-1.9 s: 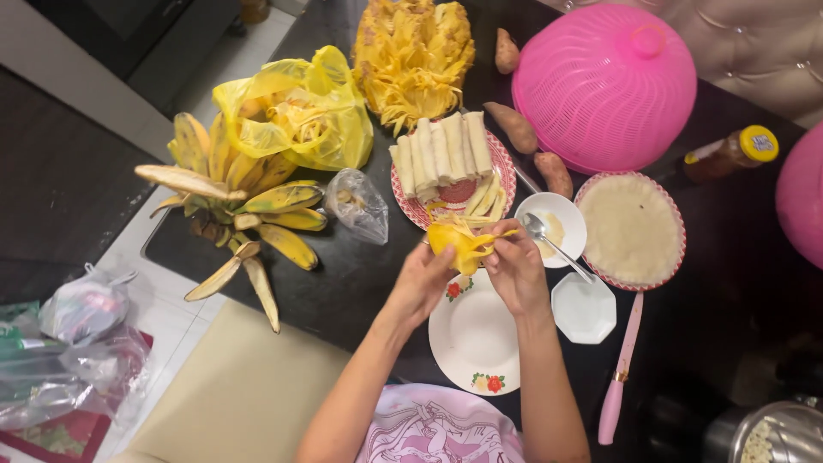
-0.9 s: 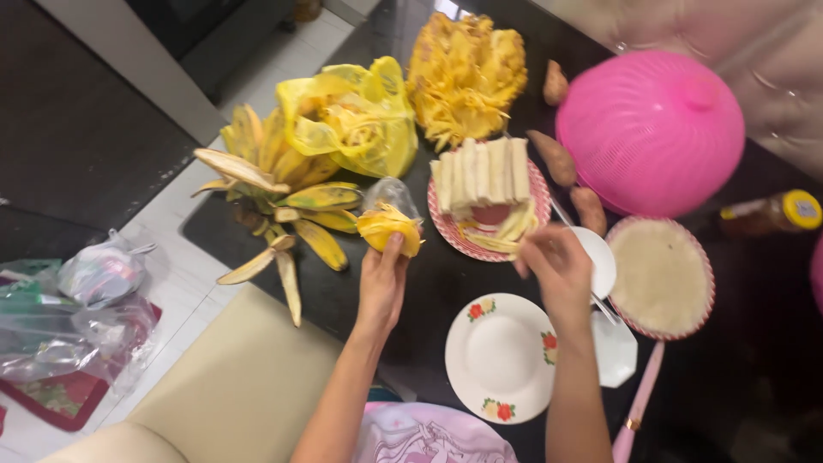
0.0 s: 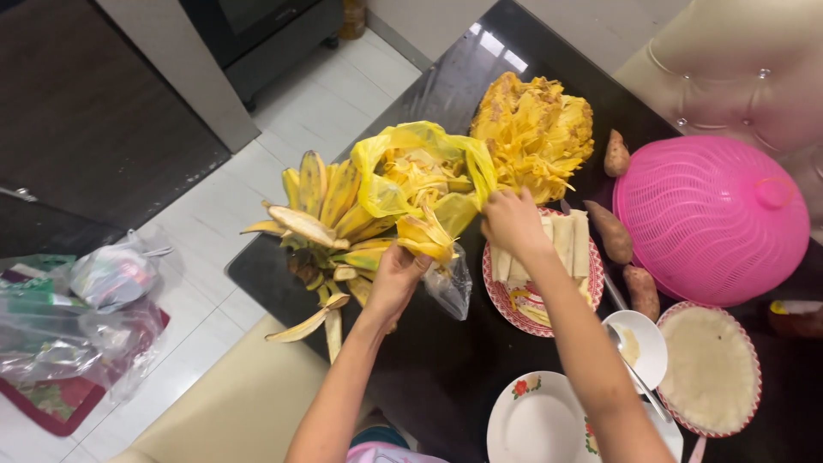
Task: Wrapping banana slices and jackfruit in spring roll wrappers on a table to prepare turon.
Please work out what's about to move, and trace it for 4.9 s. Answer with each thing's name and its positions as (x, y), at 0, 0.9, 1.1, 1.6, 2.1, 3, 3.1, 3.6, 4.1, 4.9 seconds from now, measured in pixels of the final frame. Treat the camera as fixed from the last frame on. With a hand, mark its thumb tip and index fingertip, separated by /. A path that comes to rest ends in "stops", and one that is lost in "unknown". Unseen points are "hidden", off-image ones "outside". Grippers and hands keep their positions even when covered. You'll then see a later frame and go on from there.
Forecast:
yellow jackfruit pod: (423, 237) (411, 214) (408, 208) (418, 237) (466, 286) (475, 268) (471, 263) (448, 257) (394, 270) (404, 265)
left hand: (437, 248)/(432, 226) (414, 218)/(423, 199) (398, 213)/(408, 198) (429, 223)/(421, 228) (494, 277)/(490, 272) (501, 269)/(489, 265) (496, 268)/(486, 265) (467, 268)/(466, 260) (417, 259)/(421, 252) (429, 255)/(428, 250)
right hand: (484, 224)/(487, 220) (474, 215)/(471, 205) (472, 218)/(472, 211) (517, 239)/(510, 227) (506, 285)/(514, 262) (502, 276)/(508, 267) (497, 269)/(508, 263) (471, 262)/(473, 249) (472, 160)/(476, 145) (436, 254)/(433, 251)

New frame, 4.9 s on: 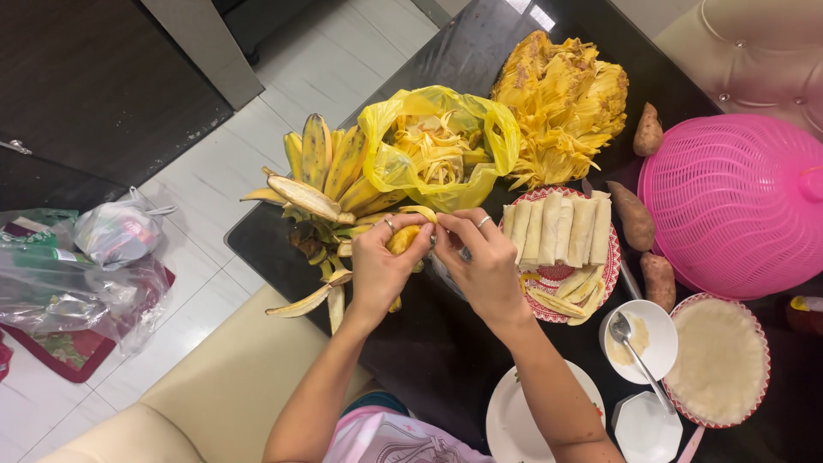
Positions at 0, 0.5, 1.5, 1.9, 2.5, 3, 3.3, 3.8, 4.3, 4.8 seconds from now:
yellow jackfruit pod: (406, 237) (388, 238) (477, 316) (491, 303) (548, 272) (575, 257) (579, 252) (565, 253) (575, 262) (577, 270)
left hand: (434, 227)/(432, 221) (415, 235)/(417, 226) (500, 297)/(494, 295) (492, 303)/(497, 278) (549, 294)/(545, 244) (578, 278)/(567, 232) (583, 276)/(578, 228) (582, 276)/(578, 226) (579, 278)/(584, 237) (575, 276)/(589, 234)
right hand: (441, 226)/(438, 223) (481, 151)/(482, 154) (558, 298)/(563, 297) (525, 308)/(527, 297) (552, 300)/(563, 300) (591, 287)/(595, 286) (589, 281)/(594, 281) (568, 282)/(577, 274) (574, 286)/(604, 271) (590, 269)/(591, 265)

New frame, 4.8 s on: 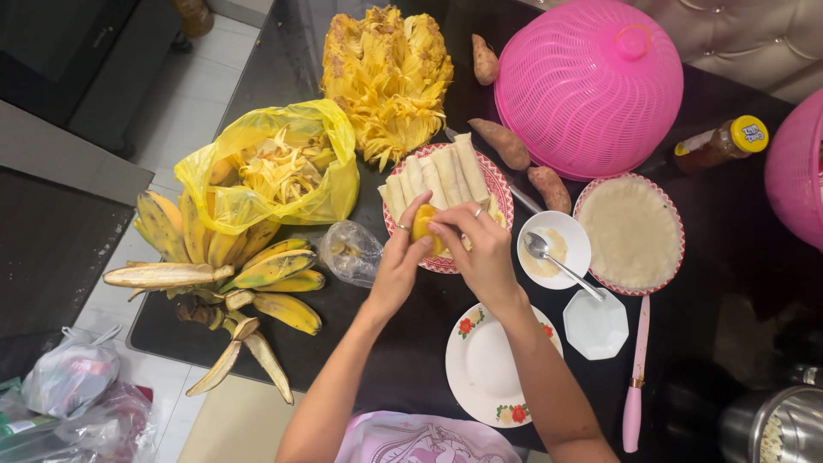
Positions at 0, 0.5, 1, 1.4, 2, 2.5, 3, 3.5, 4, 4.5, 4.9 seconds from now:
yellow jackfruit pod: (427, 229) (372, 240) (287, 251) (237, 261) (307, 240) (392, 246) (432, 278) (443, 281) (441, 280) (439, 281) (414, 276)
left hand: (429, 234)/(426, 191) (373, 226)/(370, 215) (252, 239)/(265, 236) (205, 263)/(214, 249) (318, 230)/(293, 222) (380, 229)/(381, 227) (458, 283)/(454, 260) (464, 287)/(459, 273) (457, 291)/(457, 281) (458, 289)/(460, 281) (429, 287)/(429, 276)
right hand: (433, 223)/(432, 219) (378, 226)/(378, 219) (321, 178)/(318, 175) (281, 162)/(249, 142) (326, 254)/(324, 236) (418, 261)/(423, 248) (467, 280)/(459, 262) (463, 286)/(464, 268) (464, 286)/(463, 276) (469, 278)/(468, 268) (542, 253)/(544, 247)

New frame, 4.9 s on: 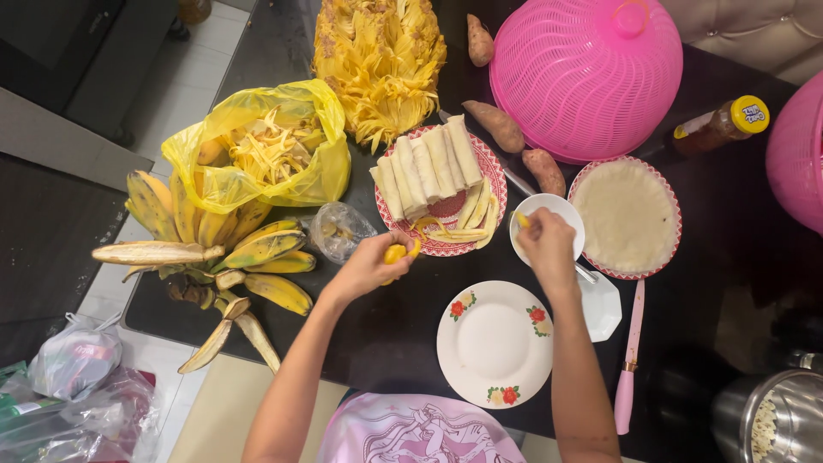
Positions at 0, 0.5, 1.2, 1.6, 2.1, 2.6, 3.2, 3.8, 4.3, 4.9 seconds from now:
yellow jackfruit pod: (396, 253) (393, 244) (388, 230) (395, 244) (393, 243) (385, 250) (372, 254) (346, 255) (352, 261) (278, 290)
left hand: (410, 264)/(411, 254) (423, 223)/(424, 213) (381, 226)/(375, 205) (402, 259)/(386, 216) (381, 253)/(377, 225) (386, 263)/(382, 228) (374, 271)/(374, 234) (351, 250)/(349, 237) (346, 249)/(360, 247) (312, 281)/(298, 267)
right hand: (526, 231)/(528, 225) (477, 216)/(473, 210) (403, 253)/(405, 224) (417, 253)/(400, 256) (414, 257)/(408, 233) (392, 262)/(391, 237) (383, 259)/(379, 238) (363, 275)/(364, 258) (365, 280)/(369, 274) (329, 273)/(319, 271)

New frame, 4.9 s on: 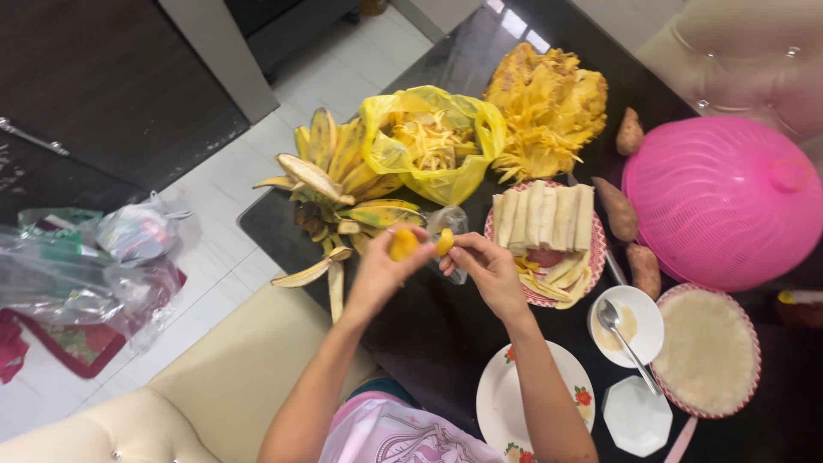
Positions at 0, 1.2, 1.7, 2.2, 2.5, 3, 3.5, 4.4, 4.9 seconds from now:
yellow jackfruit pod: (404, 243) (481, 256) (520, 251) (530, 237) (526, 237) (498, 236) (482, 226) (462, 209) (465, 226)
left hand: (438, 249)/(426, 233) (505, 270)/(507, 263) (515, 265)/(527, 244) (552, 227)/(533, 226) (523, 235)/(524, 220) (494, 255)/(488, 216) (482, 243)/(480, 213) (459, 216)/(453, 209) (461, 233)/(474, 209)
right hand: (452, 250)/(444, 244) (515, 261)/(517, 252) (553, 260)/(553, 252) (553, 263)/(554, 258) (532, 255)/(542, 236) (497, 261)/(514, 230) (490, 243)/(493, 220) (470, 219)/(484, 208) (469, 234)/(473, 209)

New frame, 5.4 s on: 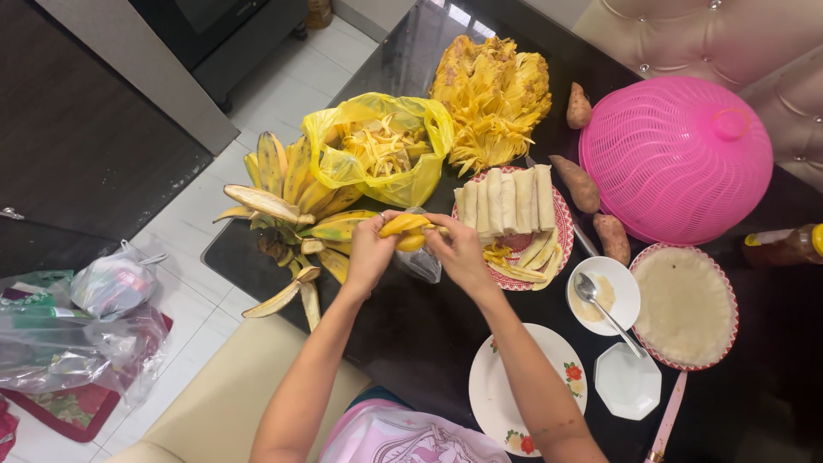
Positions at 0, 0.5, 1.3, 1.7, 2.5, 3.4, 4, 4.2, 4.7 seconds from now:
yellow jackfruit pod: (406, 231) (401, 231) (404, 235) (385, 227) (326, 189) (476, 274) (497, 295) (502, 295) (525, 310)
left hand: (407, 232)/(414, 215) (395, 223)/(400, 216) (399, 224)/(408, 217) (381, 220)/(384, 213) (321, 191)/(315, 170) (468, 264)/(471, 270) (494, 287)/(501, 282) (493, 290)/(494, 288) (523, 318)/(524, 306)
right hand: (424, 234)/(419, 218) (424, 233)/(413, 219) (423, 230)/(413, 225) (401, 224)/(398, 225) (384, 151)/(383, 148) (497, 260)/(492, 249) (577, 252)/(579, 248) (504, 313)/(520, 285) (530, 318)/(541, 308)

